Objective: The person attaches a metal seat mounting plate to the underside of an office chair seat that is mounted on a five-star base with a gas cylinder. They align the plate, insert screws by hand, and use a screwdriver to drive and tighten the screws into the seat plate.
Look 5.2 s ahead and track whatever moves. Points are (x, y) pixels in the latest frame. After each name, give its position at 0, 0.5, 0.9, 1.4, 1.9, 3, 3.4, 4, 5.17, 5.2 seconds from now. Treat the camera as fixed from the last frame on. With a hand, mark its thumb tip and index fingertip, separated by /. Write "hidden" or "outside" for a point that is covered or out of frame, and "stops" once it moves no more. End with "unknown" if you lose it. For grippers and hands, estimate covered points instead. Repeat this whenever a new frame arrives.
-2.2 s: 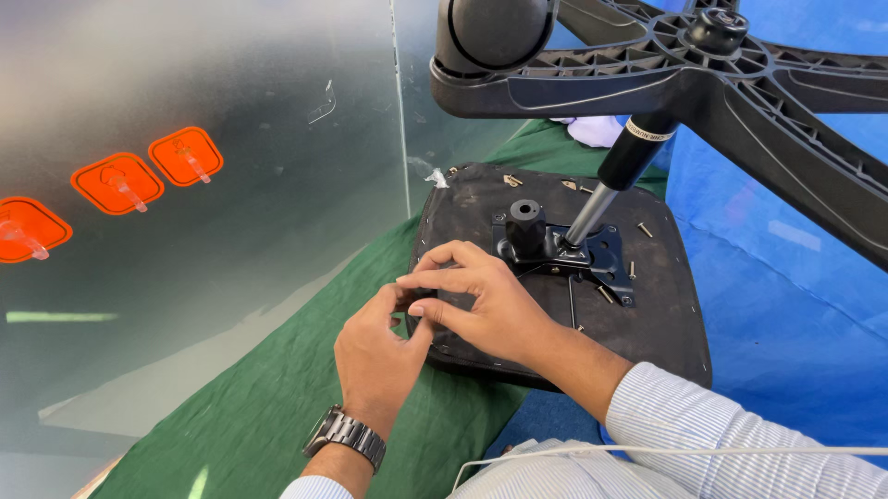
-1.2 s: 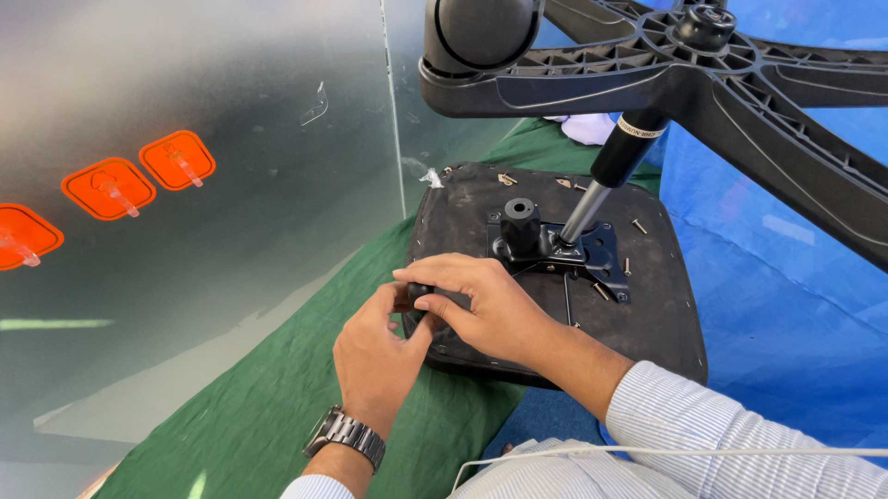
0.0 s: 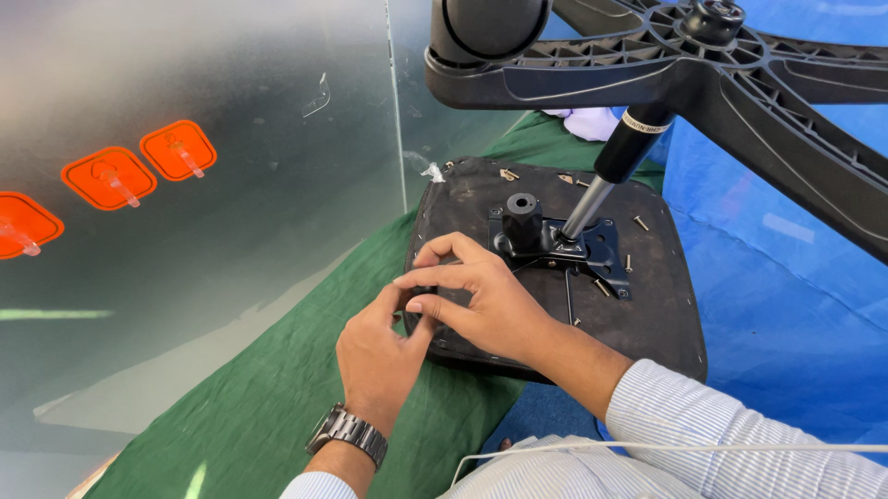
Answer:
black-handled screwdriver: (418, 294) (424, 283) (421, 285) (420, 287) (425, 294) (431, 287) (435, 291) (432, 295) (432, 283) (431, 282)
left hand: (433, 309)/(413, 287) (431, 300)/(421, 272) (437, 303)/(417, 273) (434, 299)/(420, 280) (449, 308)/(419, 281) (440, 305)/(426, 295) (451, 302)/(426, 297) (447, 303)/(432, 305) (433, 303)/(433, 276) (431, 303)/(433, 279)
right hand: (417, 309)/(400, 285) (431, 285)/(412, 256) (430, 286)/(408, 254) (423, 291)/(405, 269) (435, 294)/(405, 274) (438, 293)/(412, 265) (446, 295)/(421, 259) (436, 291)/(417, 264) (441, 282)/(417, 257) (441, 284)/(418, 258)

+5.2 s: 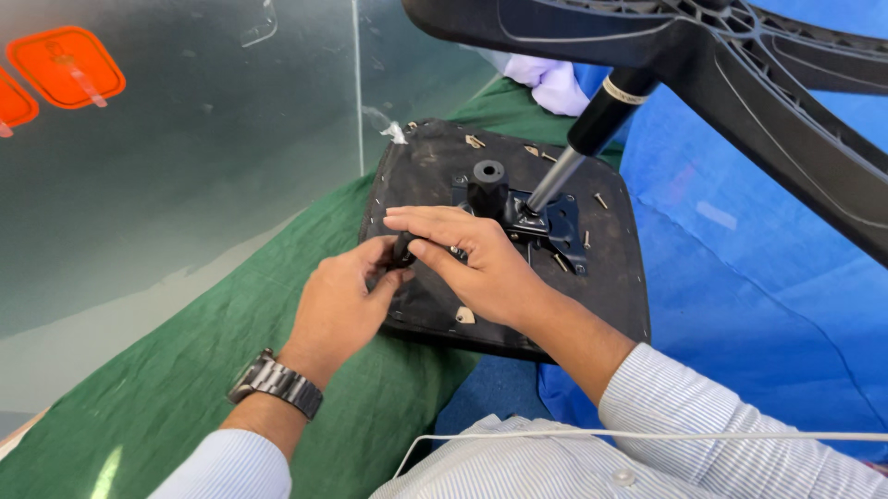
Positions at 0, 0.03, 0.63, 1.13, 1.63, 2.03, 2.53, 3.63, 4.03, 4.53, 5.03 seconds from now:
black-handled screwdriver: (402, 251) (402, 251) (397, 259) (395, 266) (395, 263) (393, 260) (389, 260) (388, 267) (382, 268) (387, 259) (389, 255)
left hand: (402, 273)/(402, 245) (399, 273)/(401, 247) (411, 281)/(395, 249) (413, 285)/(384, 272) (408, 284)/(385, 268) (398, 281)/(386, 260) (397, 284)/(392, 265) (399, 287)/(377, 264) (398, 287)/(384, 257) (405, 281)/(385, 245) (412, 281)/(378, 265)
right hand: (414, 250)/(389, 221) (413, 252)/(390, 223) (403, 264)/(373, 224) (400, 272)/(374, 236) (397, 272)/(376, 235) (397, 268)/(370, 231) (399, 261)/(367, 222) (384, 281)/(365, 247) (391, 270)/(364, 237) (394, 262)/(369, 228) (393, 255)/(372, 218)

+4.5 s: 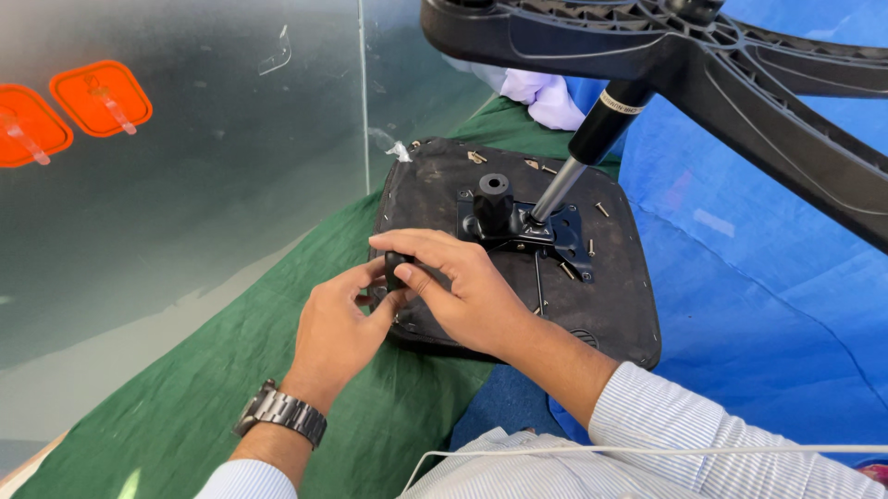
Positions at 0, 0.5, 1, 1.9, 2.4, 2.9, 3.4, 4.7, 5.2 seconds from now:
left hand: (411, 292)/(392, 258) (419, 292)/(385, 277) (417, 298)/(386, 285) (417, 291)/(383, 276) (415, 290)/(381, 284) (407, 291)/(387, 274) (406, 291)/(393, 267) (402, 338)/(391, 296) (403, 327)/(391, 312)

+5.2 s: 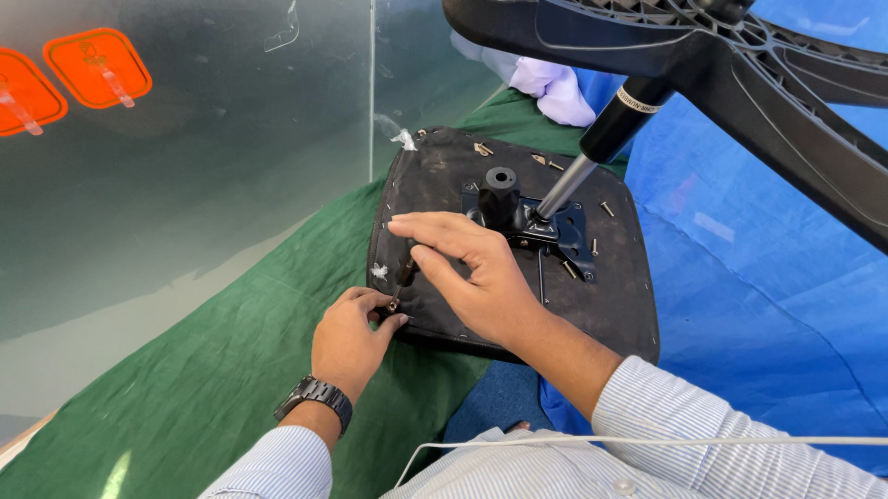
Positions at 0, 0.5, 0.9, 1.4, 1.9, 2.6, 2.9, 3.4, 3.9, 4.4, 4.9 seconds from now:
black-handled screwdriver: (407, 269) (410, 270) (412, 281) (416, 280) (418, 276) (422, 269) (421, 275) (424, 270) stops
left hand: (403, 318)/(391, 302) (402, 321)/(389, 306) (405, 322)/(390, 306) (407, 321)/(392, 304) (406, 321)/(391, 305) (409, 325)/(395, 311) (409, 328)/(396, 315) stops
right hand: (416, 255)/(394, 227) (417, 255)/(393, 223) (409, 274)/(388, 249) (414, 275)/(400, 244) (414, 270)/(398, 238) (427, 260)/(403, 220) (417, 273)/(400, 243) (429, 267)/(404, 230) (438, 262)/(412, 227) (432, 266)/(412, 225) (434, 264)/(409, 220)

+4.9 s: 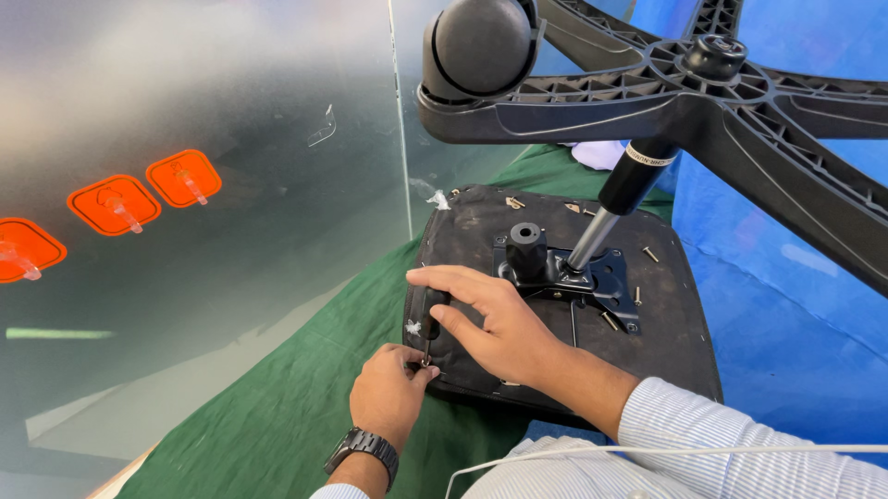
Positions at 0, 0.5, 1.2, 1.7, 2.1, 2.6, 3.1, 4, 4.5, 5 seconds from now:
black-handled screwdriver: (431, 320) (430, 324) (434, 321) (443, 314) (517, 291) (536, 287) (511, 285) (502, 285) (506, 285) (513, 283)
silver screw: (425, 362) (423, 362) (420, 359) (424, 354) (493, 355) (521, 346) (522, 357) stops
left hand: (434, 371)/(423, 366) (434, 367)/(421, 364) (431, 366)/(421, 363) (442, 357)/(420, 362) (508, 364)/(491, 357) (527, 356)/(507, 346) (484, 331)/(474, 305) (482, 325)/(474, 303) (479, 320)/(470, 302) (475, 310)/(473, 304)
right hand: (438, 316)/(412, 278) (438, 328)/(408, 292) (439, 321)/(421, 284) (453, 312)/(430, 276) (527, 275)/(525, 245) (552, 284)/(555, 259) (532, 289)/(517, 263) (519, 287)/(516, 261) (522, 290)/(522, 264) (526, 288)/(526, 265)

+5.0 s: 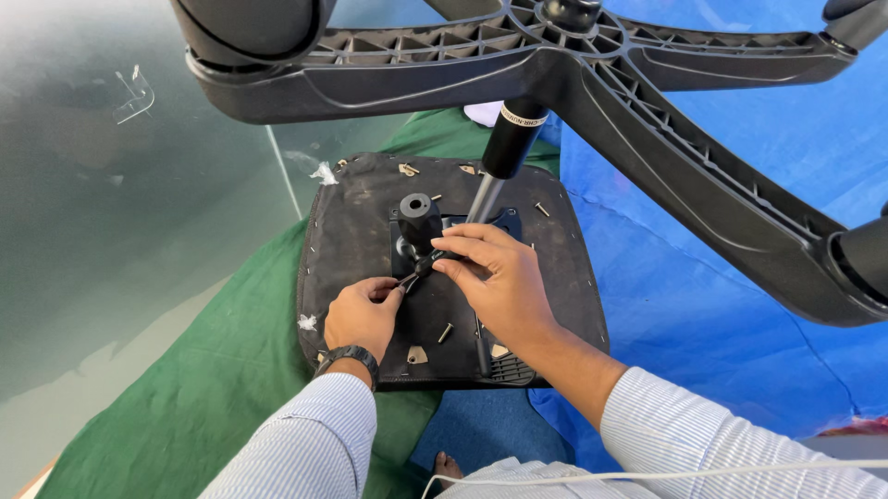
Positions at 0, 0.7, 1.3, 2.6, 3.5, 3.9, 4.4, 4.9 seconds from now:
right hand: (440, 266)/(438, 241) (449, 259)/(448, 234) (447, 260)/(444, 236) (422, 240)/(427, 231) (417, 253)/(415, 224) (405, 265)/(397, 218) (413, 268)/(398, 220) (417, 264)/(400, 215)

